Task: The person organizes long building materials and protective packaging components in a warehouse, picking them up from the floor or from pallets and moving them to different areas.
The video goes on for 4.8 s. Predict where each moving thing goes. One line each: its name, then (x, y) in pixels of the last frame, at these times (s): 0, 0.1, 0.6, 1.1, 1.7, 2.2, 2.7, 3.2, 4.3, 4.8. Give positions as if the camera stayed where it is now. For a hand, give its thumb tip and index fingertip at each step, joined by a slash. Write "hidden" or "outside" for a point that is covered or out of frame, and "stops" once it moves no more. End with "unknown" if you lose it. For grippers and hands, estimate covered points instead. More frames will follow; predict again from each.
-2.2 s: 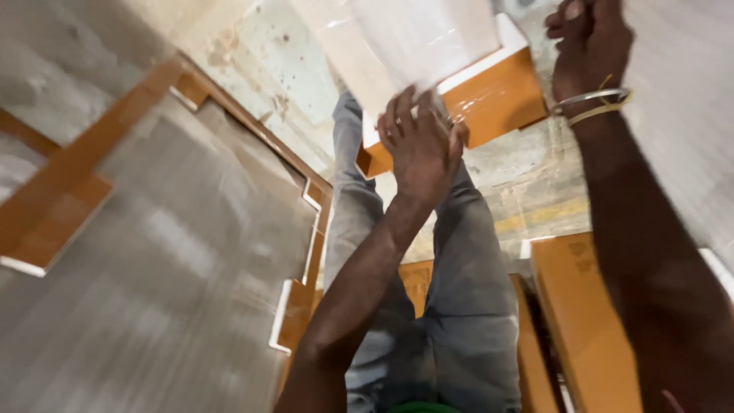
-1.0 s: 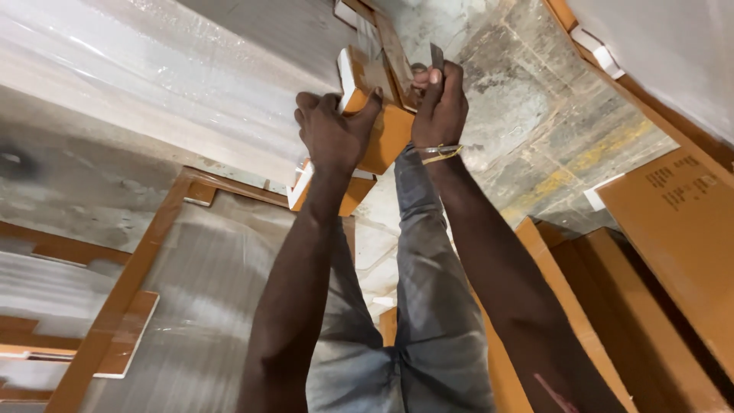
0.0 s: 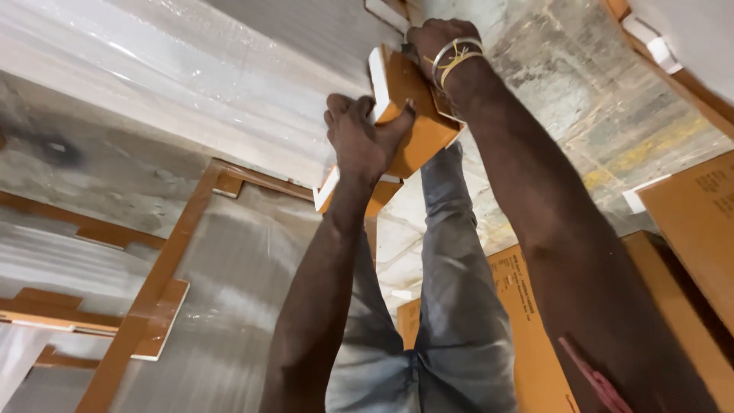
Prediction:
orange cardboard corner protector with white foam lining: (396, 128) (395, 129) (401, 161) (383, 162) (342, 97) (341, 83) (327, 73) (330, 77) (329, 76) (330, 115)
small metal cutter blade: hidden hidden hidden (390, 206) (366, 201) (369, 217) (329, 191) (294, 168) hidden hidden
left hand: (414, 109)/(377, 116) (415, 115)/(379, 111) (384, 150)/(365, 147) (374, 195)/(356, 176) (360, 175)/(355, 169) (382, 186)/(357, 153) (361, 168)/(350, 147) (353, 172)/(339, 162) (355, 195)/(340, 161) (347, 262)/(342, 231)
right hand: (425, 45)/(420, 38) (429, 37)/(425, 26) (491, 140)/(488, 141) (382, 211)/(381, 208) (362, 208)/(355, 206) (376, 218)/(359, 222) (358, 187)/(358, 180) (293, 177)/(286, 177) (313, 165)/(312, 161) (274, 195)/(287, 188)

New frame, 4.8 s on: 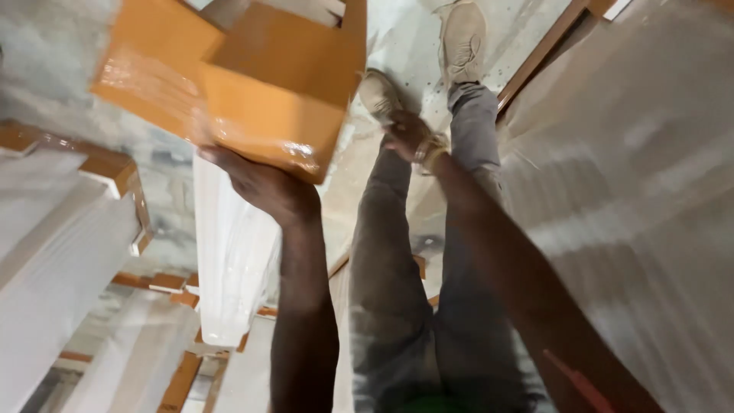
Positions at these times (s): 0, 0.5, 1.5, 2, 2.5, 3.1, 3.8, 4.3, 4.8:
orange cardboard corner protector with white foam lining: (229, 92) (298, 284) (357, 340) outside outside hidden hidden hidden hidden
small metal cutter blade: hidden (549, 118) hidden hidden hidden (515, 51) (384, 119) outside outside
left hand: (251, 144)/(205, 144) (283, 366)/(281, 350) (345, 365)/(351, 352) outside (386, 309)/(380, 303) (364, 301)/(375, 290) (272, 324)/(290, 308) (396, 285)/(412, 272) (430, 266)/(449, 251)
right hand: (386, 143)/(385, 126) (549, 131)/(547, 140) unknown

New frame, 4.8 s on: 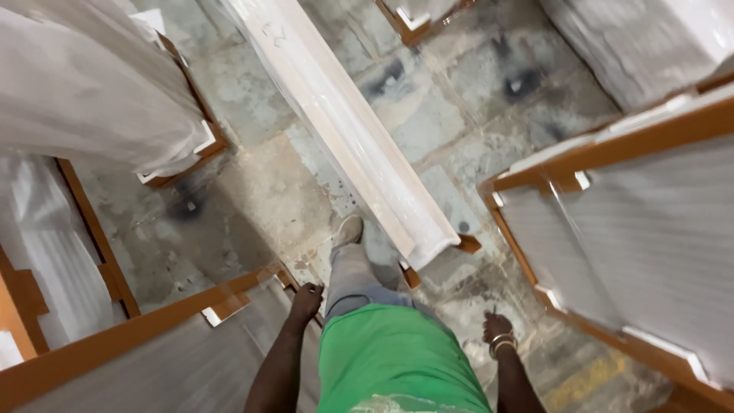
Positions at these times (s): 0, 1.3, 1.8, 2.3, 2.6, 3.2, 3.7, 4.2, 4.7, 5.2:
small metal cutter blade: (494, 311) (349, 155) (262, 14) outside outside outside outside outside outside outside
right hand: (486, 308)/(488, 315) (339, 157)/(350, 168) (252, 20)/(262, 30) (244, 69)/(248, 79) outside outside outside outside outside outside

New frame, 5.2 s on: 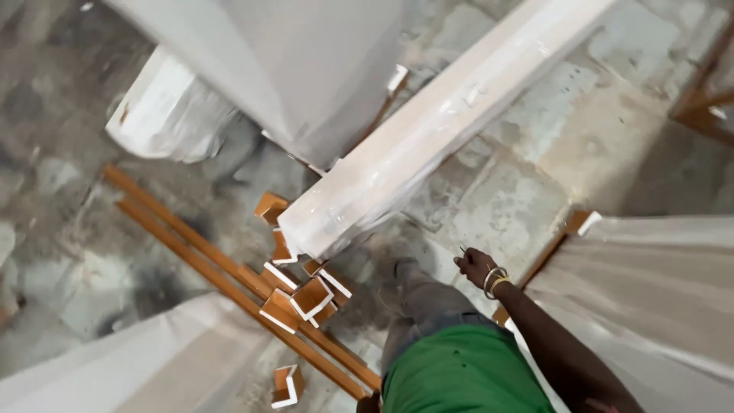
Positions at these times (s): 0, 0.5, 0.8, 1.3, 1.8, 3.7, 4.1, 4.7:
small metal cutter blade: (463, 249) (586, 230) (656, 219) hidden hidden hidden hidden hidden
left hand: (360, 369)/(357, 355) (360, 246)/(360, 254) (474, 164)/(467, 172) (530, 97)/(519, 104) outside outside outside outside
right hand: (457, 254)/(466, 264) (550, 269)/(550, 278) (638, 218)/(634, 230) (638, 219)/(646, 209) outside outside outside outside

